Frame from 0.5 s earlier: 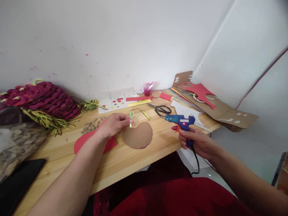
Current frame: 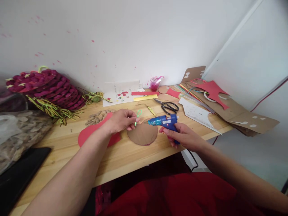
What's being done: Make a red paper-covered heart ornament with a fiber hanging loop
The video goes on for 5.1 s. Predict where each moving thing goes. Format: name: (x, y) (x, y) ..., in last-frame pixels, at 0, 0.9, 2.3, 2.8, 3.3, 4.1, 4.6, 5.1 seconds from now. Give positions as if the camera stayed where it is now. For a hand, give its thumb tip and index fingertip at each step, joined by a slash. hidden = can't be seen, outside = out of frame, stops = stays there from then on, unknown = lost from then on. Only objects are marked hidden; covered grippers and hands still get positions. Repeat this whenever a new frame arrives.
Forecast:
blue hot glue gun: (166, 122) (161, 120) stops
green fiber loop: (137, 118) (140, 128) (146, 145) stops
left hand: (141, 122)/(136, 123) (140, 133)/(138, 134) (143, 148)/(140, 148) (144, 148)/(143, 152) (145, 147)/(143, 152) (145, 146)/(143, 152) (145, 146)/(141, 148) (146, 144)/(141, 147)
right hand: (163, 130)/(162, 133) (157, 128)/(166, 132) (158, 127)/(166, 133) (157, 127)/(166, 131) (157, 127)/(166, 131) (157, 127)/(166, 132) (158, 129)/(169, 135) (159, 128)/(165, 134)

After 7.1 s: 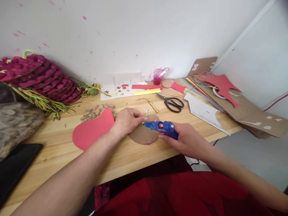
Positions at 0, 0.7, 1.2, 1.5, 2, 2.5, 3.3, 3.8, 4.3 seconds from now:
blue hot glue gun: (164, 127) (165, 124) (165, 120) (165, 118) (168, 116) (169, 117) (174, 114) stops
left hand: (147, 118)/(145, 121) (146, 118)/(142, 120) (144, 116)/(141, 119) (143, 116)/(140, 119) (144, 115)/(140, 119) (142, 115)/(140, 118) (143, 115)/(140, 119) (143, 115)/(140, 118) (141, 113)/(137, 108)
right hand: (161, 136)/(168, 139) (162, 133)/(165, 134) (161, 129)/(168, 131) (160, 126)/(169, 129) (161, 125)/(167, 129) (160, 124)/(159, 126) (164, 121)/(162, 120) (164, 122)/(162, 122) (166, 123)/(163, 126)

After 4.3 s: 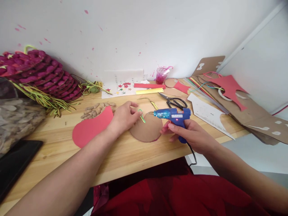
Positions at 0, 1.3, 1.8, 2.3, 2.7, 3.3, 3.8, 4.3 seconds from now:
blue hot glue gun: (176, 117) (174, 119) (165, 131) (164, 130) (171, 122) (168, 117) (166, 114) (165, 114)
left hand: (142, 113)/(138, 108) (141, 115)/(144, 118) (141, 115)/(143, 120) (141, 115)/(142, 120) (139, 115)/(144, 118) (141, 120)/(144, 119) stops
right hand: (168, 124)/(165, 128) (170, 124)/(165, 133) (164, 138)/(163, 144) (164, 136)/(162, 143) (169, 128)/(167, 136) (166, 117)/(169, 126) (164, 114)/(170, 122) (162, 115)/(168, 123)

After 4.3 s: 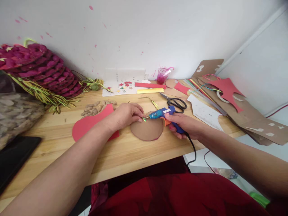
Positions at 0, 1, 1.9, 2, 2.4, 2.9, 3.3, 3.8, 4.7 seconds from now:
right hand: (163, 114)/(169, 122) (164, 112)/(170, 121) (165, 116)/(170, 123) (166, 117)/(171, 124) (165, 115)/(170, 123) (164, 117)/(170, 125) (165, 119)/(170, 127) (162, 114)/(168, 121) (167, 116)/(172, 127)

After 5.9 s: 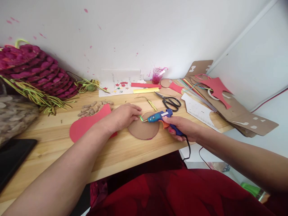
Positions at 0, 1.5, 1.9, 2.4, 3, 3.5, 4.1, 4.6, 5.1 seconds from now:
right hand: (163, 118)/(167, 126) (159, 112)/(165, 118) (160, 113)/(165, 119) (161, 116)/(166, 124) (160, 115)/(165, 121) (162, 113)/(166, 121) stops

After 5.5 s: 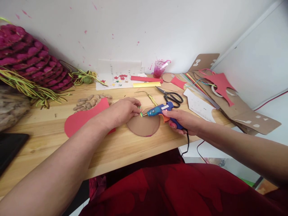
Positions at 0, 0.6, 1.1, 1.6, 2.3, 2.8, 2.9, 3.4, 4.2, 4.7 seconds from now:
blue hot glue gun: (164, 109) (165, 107) (164, 106) (163, 106) (164, 108) (166, 112) (168, 116) (196, 109) (200, 107) (201, 108)
yellow fiber strands: (152, 99) (152, 99) (152, 99) (152, 99) (152, 99) (152, 99) (152, 99) (152, 99) (164, 86) (140, 102)
left hand: (137, 112)/(141, 113) (137, 112)/(142, 113) (137, 112)/(142, 113) (137, 113)/(141, 113) (137, 112)/(141, 113) (137, 113)/(141, 113) (138, 111)/(141, 111) (131, 95)/(135, 94) (159, 87)/(159, 89) (155, 112)/(146, 98)
right hand: (162, 111)/(168, 119) (163, 111)/(168, 116) (161, 111)/(167, 116) (160, 107)/(166, 114) (162, 109)/(167, 118) (163, 114)/(170, 123) (167, 117)/(173, 128) (192, 112)/(192, 123) (197, 112)/(196, 121) (199, 114)/(195, 121)

